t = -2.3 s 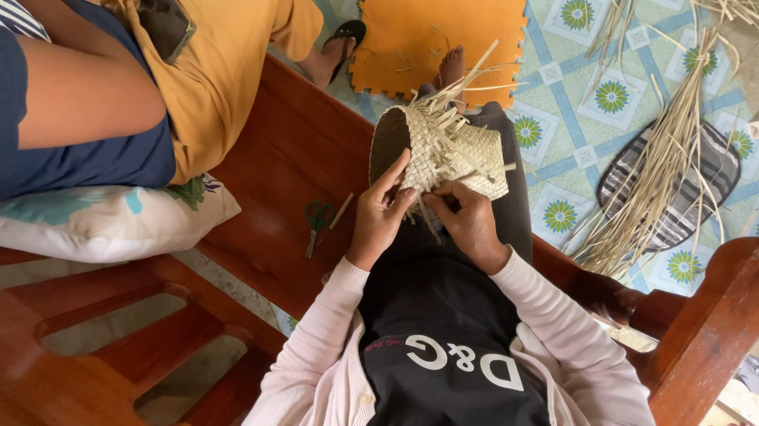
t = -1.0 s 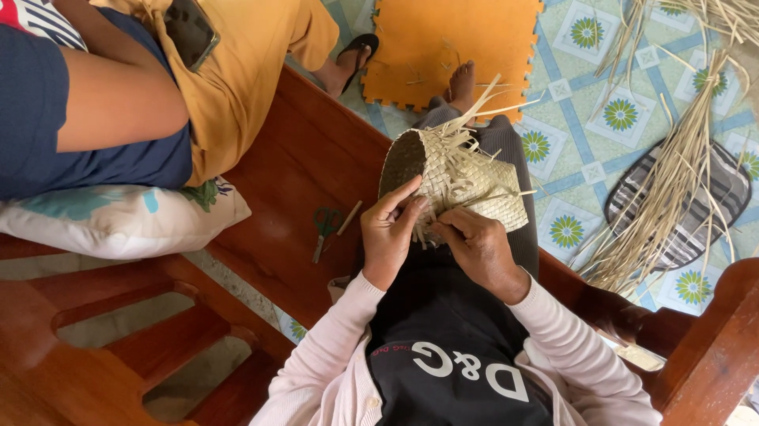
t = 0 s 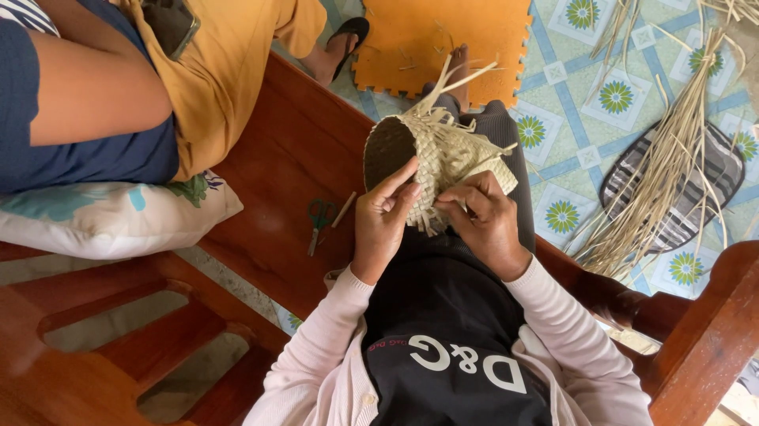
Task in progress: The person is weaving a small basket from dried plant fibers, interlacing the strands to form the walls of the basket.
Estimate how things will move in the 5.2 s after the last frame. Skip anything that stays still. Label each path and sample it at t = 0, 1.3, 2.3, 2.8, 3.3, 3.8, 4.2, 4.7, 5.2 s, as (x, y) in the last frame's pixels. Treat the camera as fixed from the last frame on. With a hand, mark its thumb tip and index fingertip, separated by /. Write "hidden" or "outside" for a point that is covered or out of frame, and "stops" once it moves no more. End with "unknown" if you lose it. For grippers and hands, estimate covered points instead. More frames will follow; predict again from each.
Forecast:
left hand: (421, 186)/(415, 157) (412, 184)/(386, 144) (431, 182)/(425, 147) (426, 186)/(423, 156) stops
right hand: (440, 194)/(442, 191) (442, 211)/(442, 209) (450, 195)/(439, 188) (452, 192)/(438, 184) (441, 197)/(436, 189) (440, 202)/(432, 201) (441, 202)/(439, 196) (446, 200)/(443, 195) (455, 199)/(448, 194)

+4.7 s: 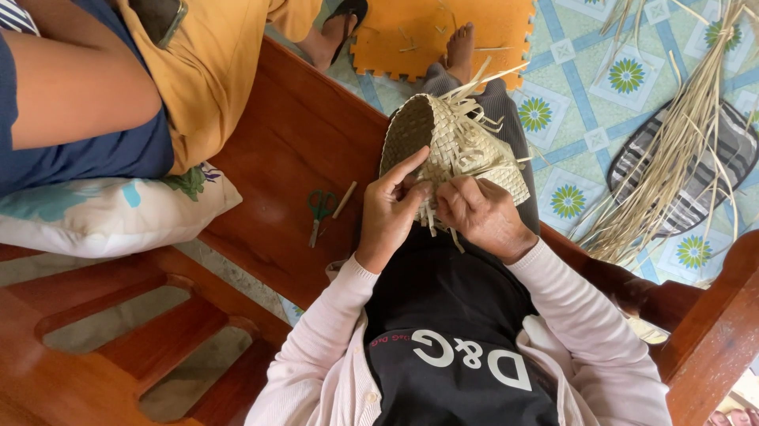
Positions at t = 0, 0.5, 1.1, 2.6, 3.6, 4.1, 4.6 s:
left hand: (429, 187)/(424, 147) (426, 183)/(420, 148) (421, 176)/(425, 146) (429, 182)/(433, 157) (421, 167)/(411, 148) (433, 179)/(426, 157) (433, 188)/(419, 167)
right hand: (448, 192)/(444, 188) (456, 192)/(450, 187) (434, 192)/(438, 185) (438, 204)/(444, 210) (426, 252)/(434, 243) (441, 193)/(451, 192) (431, 203)/(439, 198)

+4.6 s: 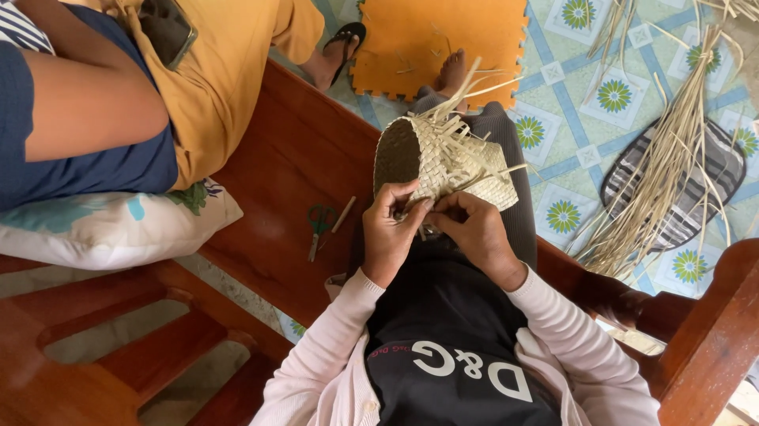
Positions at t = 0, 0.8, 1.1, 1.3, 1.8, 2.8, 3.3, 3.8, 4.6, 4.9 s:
left hand: (431, 200)/(417, 180) (425, 198)/(412, 181) (420, 195)/(416, 185) (420, 194)/(414, 187) (418, 193)/(414, 173) (427, 196)/(425, 159) (429, 192)/(424, 163) (433, 193)/(430, 170) stops
right hand: (429, 216)/(437, 210) (424, 216)/(431, 218) (435, 209)/(440, 202) (442, 197)/(435, 195) (437, 200)/(430, 203) (436, 204)/(439, 204) (442, 203)/(443, 204) (442, 212)/(444, 212) (443, 216)/(442, 213) (435, 214)/(438, 217)

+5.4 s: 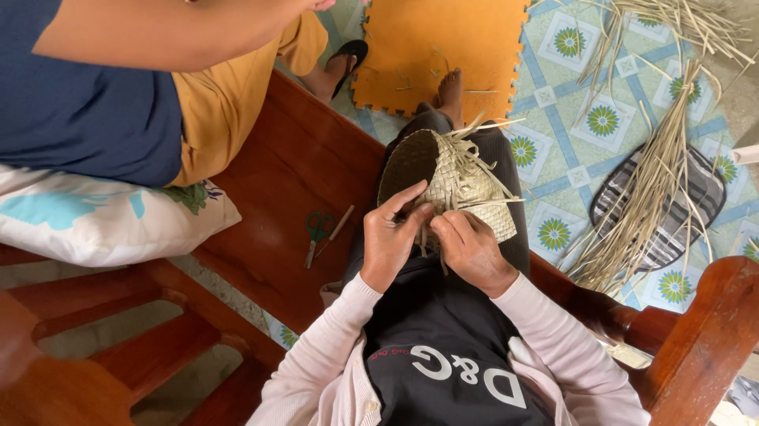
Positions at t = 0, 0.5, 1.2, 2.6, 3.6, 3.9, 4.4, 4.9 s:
right hand: (431, 223)/(433, 220) (434, 221)/(435, 220) (446, 210)/(445, 208) (437, 217)/(439, 218) (439, 234)/(440, 232) (426, 242)/(437, 237) (432, 230)/(432, 233) (431, 233)/(431, 234)

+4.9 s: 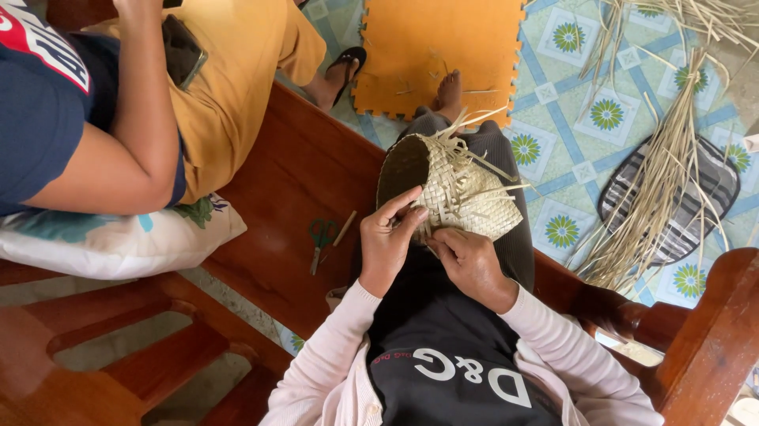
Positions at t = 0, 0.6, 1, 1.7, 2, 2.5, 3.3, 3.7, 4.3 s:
small woven fiber basket: (447, 189) (444, 181) (447, 185) (437, 220) (443, 214) (441, 212) (438, 215) (435, 219) (439, 213)
left hand: (429, 211)/(419, 185) (422, 199)/(418, 174) (427, 209)/(420, 178) (401, 205)/(413, 202) (424, 207)/(430, 222) (427, 241)/(422, 192) (428, 227)/(424, 222) (422, 212)/(413, 234) (416, 227)/(416, 227)
right hand: (432, 236)/(431, 237) (441, 227)/(436, 224) (450, 217)/(445, 226) (471, 200)/(466, 184) (477, 219)/(483, 190) (463, 221)/(475, 191) (455, 225)/(467, 197) (452, 225)/(467, 199) (453, 235)/(460, 206)

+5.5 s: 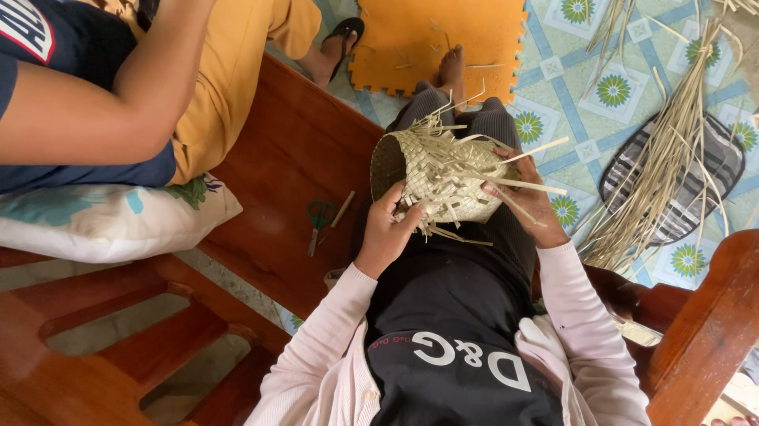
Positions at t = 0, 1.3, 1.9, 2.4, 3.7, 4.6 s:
small woven fiber basket: (439, 178) (448, 184) (463, 172) (456, 176) (454, 175) (451, 160)
left hand: (422, 203)/(421, 178) (425, 212)/(423, 209) (412, 200)/(415, 184) (426, 198)/(425, 196) (413, 200)/(406, 181) (427, 196)/(419, 180)
right hand: (479, 184)/(495, 148) (518, 177)/(506, 140) (519, 190)/(528, 137) (498, 191)/(512, 145) (493, 193)/(507, 149) (488, 190)/(503, 153)

